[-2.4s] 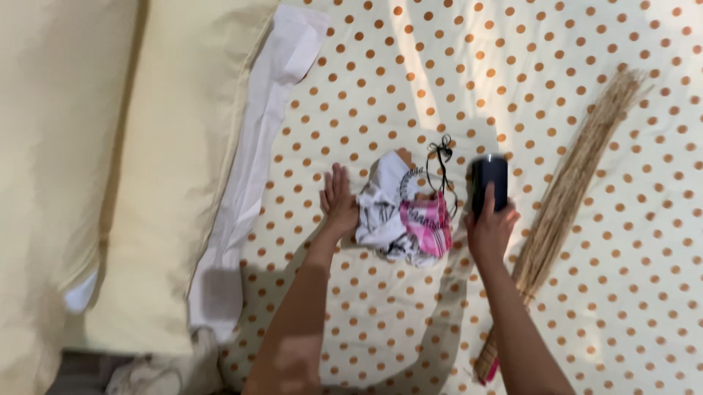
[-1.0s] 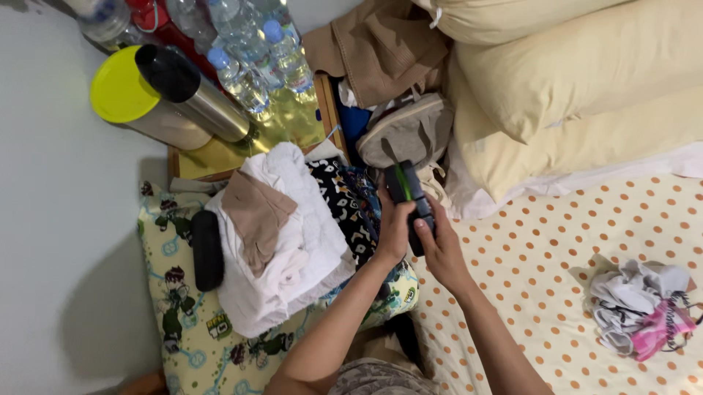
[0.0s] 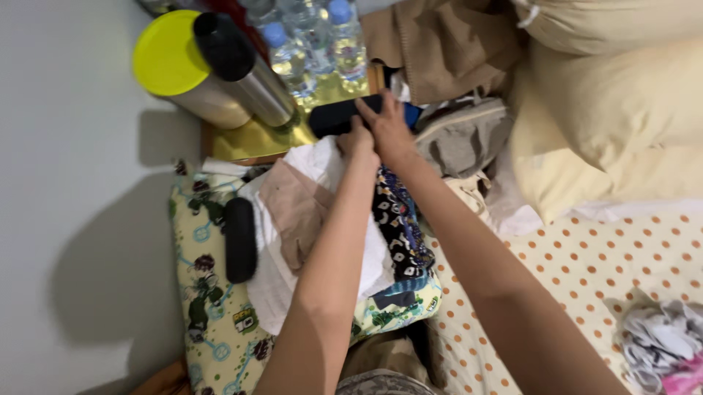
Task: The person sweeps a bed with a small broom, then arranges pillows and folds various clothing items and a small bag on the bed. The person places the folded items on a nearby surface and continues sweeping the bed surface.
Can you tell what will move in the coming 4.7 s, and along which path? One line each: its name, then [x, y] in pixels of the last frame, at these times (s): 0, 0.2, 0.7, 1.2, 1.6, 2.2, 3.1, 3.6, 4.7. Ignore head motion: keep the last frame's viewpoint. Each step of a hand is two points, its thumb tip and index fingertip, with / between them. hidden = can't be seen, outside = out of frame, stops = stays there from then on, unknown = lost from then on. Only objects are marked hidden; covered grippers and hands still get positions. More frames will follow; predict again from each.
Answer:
black portable speaker: [343, 115] [341, 123] [348, 170] stops
white cloth with ties: [659, 340] [659, 340] [659, 340] [618, 344] [612, 337] outside outside outside outside
left hand: [357, 116]/[356, 127] [356, 117]/[357, 126] [566, 268]/[546, 246] [576, 374]/[569, 358] [591, 387]/[587, 363] outside outside outside outside
right hand: [373, 132]/[360, 102] [369, 144]/[363, 111] [547, 267]/[558, 250] [589, 373]/[614, 360] [611, 375]/[605, 364] outside outside outside outside

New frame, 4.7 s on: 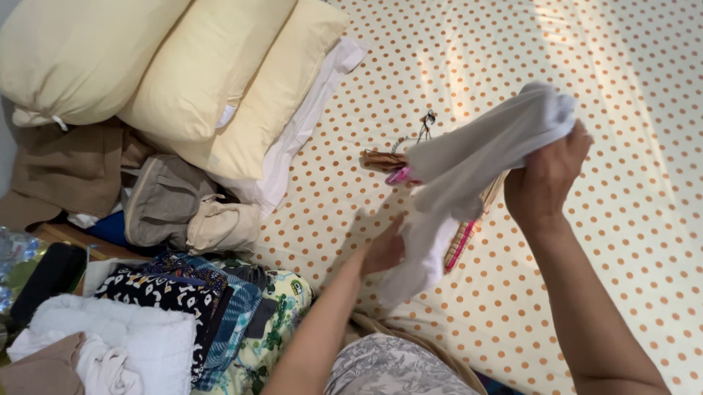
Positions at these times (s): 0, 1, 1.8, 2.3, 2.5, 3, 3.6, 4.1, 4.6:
white cloth with ties: [467, 176] [391, 185] [352, 217] [359, 232] [364, 228] [366, 230] [277, 167] [242, 220] [288, 239]
left hand: [403, 217]/[426, 236] [244, 198]/[249, 186] [244, 287]/[251, 275] [272, 232]/[264, 230] [325, 249]/[300, 231] [351, 262]/[350, 268] [186, 221]/[192, 212] [189, 206]/[214, 178] [228, 233]/[253, 210]
right hand: [515, 140]/[525, 116] [547, 133]/[552, 124] [484, 252]/[479, 251] [450, 194]/[454, 179] [431, 207]/[451, 187] [419, 212]/[420, 217] [332, 111]/[333, 113] [326, 261]/[330, 268] [340, 176]/[321, 199]

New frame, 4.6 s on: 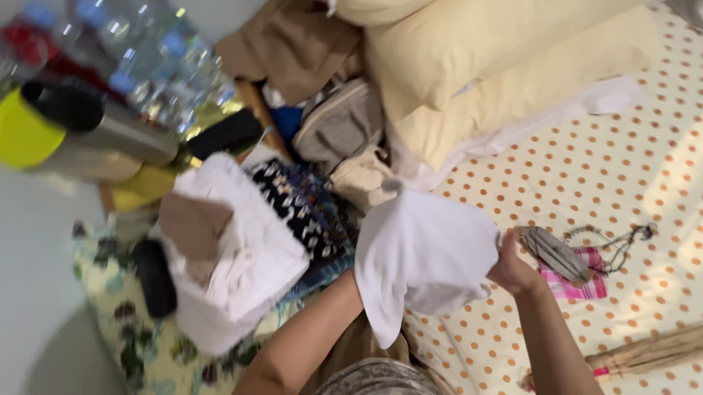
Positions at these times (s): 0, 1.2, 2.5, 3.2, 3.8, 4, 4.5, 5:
white cloth with ties: [423, 252] [330, 322] [146, 174] [193, 172] [255, 164] [240, 172] [250, 227] [250, 227]
black glasses case: [155, 278] [155, 278] [155, 278] [155, 278] [138, 251] [121, 256] [183, 129] [246, 106]
beige and white garment bundle: [211, 247] [211, 247] [353, 119] [187, 228] [212, 256] stops
left hand: [415, 227]/[455, 224] [304, 325]/[321, 294] [87, 250]/[114, 217] [181, 298]/[178, 300] [189, 256]/[138, 261] [160, 257]/[127, 267] [189, 170]/[152, 129] [224, 130]/[217, 94]
right hand: [512, 232]/[464, 230] [334, 228]/[327, 186] [361, 102]/[365, 89] [215, 286]/[166, 235] [193, 180]/[204, 169] [174, 210]/[165, 205] [183, 238]/[159, 223] [259, 144]/[248, 126]

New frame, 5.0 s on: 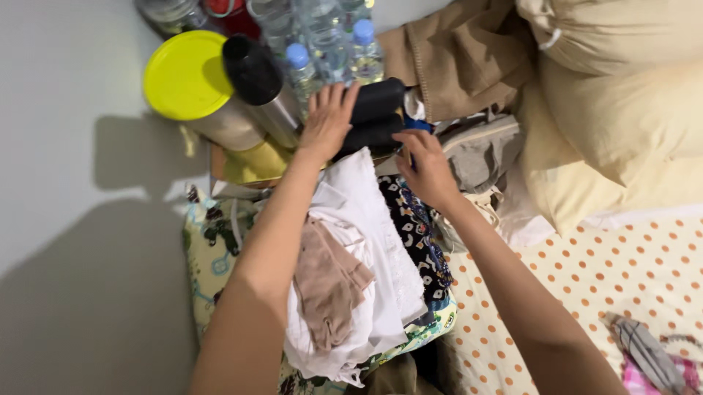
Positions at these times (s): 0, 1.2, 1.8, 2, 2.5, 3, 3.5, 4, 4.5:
pink plaid drawstring pouch: [659, 376] [659, 376] [659, 376] outside outside outside [538, 320] [266, 243] [302, 241]
gray and brown fabric piece: [648, 353] [648, 353] [591, 344] [566, 343] [569, 346] [645, 359] [492, 346] [289, 329] hidden
wavy metal headband: [681, 339] [681, 339] [620, 334] [572, 337] [584, 339] [582, 321] stops
left hand: [344, 124]/[354, 83] [611, 328]/[620, 312] [574, 356]/[544, 325] [557, 343]/[546, 337] [556, 335]/[550, 328] [605, 359]/[605, 354] [505, 301]/[503, 288] [257, 243]/[261, 233] [401, 232]/[371, 206]
right hand: [398, 159]/[395, 137] [605, 380]/[616, 364] outside/[568, 376] [622, 380]/[621, 372] [622, 391]/[622, 379] outside [532, 313]/[539, 288] [297, 258]/[303, 210] [414, 262]/[429, 234]

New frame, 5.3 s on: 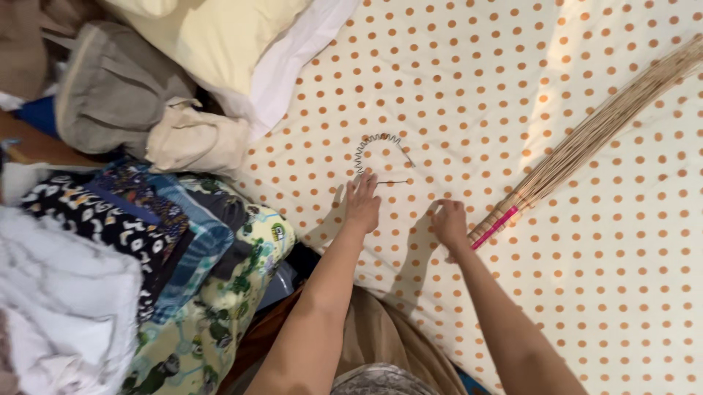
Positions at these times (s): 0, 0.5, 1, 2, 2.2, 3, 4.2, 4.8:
straw broom with pink handle: [588, 137] [588, 137] [588, 137] [588, 137] [588, 137] [417, 99] outside outside
wavy metal headband: [379, 151] [355, 151] [146, 164] outside outside hidden hidden hidden
left hand: [369, 212]/[373, 204] [370, 192]/[382, 178] [82, 193]/[57, 172] [186, 186]/[129, 171] [332, 179]/[313, 154] [362, 199]/[362, 177] [365, 163]/[360, 101] [368, 161]/[347, 104]
right hand: [437, 213]/[440, 199] [401, 201]/[404, 185] [191, 187]/[170, 174] [322, 158]/[322, 135] [461, 206]/[502, 208] [405, 209]/[409, 216] [484, 72]/[483, 72] [551, 39]/[542, 45]

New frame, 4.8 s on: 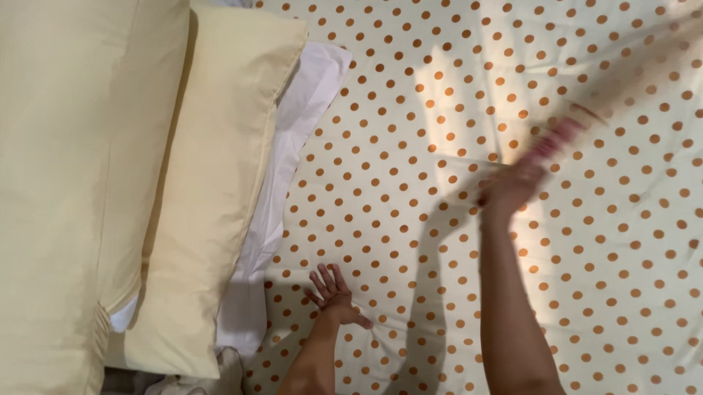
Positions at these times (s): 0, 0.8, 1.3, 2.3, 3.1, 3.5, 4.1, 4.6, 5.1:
straw broom with pink handle: [615, 88] outside outside [587, 333] outside [682, 378] outside outside outside
left hand: [371, 325]/[330, 264] [357, 322]/[319, 259] [362, 319]/[341, 270] [426, 389]/[438, 355] outside outside outside outside outside
right hand: [520, 164]/[512, 167] [573, 256]/[584, 252] outside outside outside outside outside outside outside

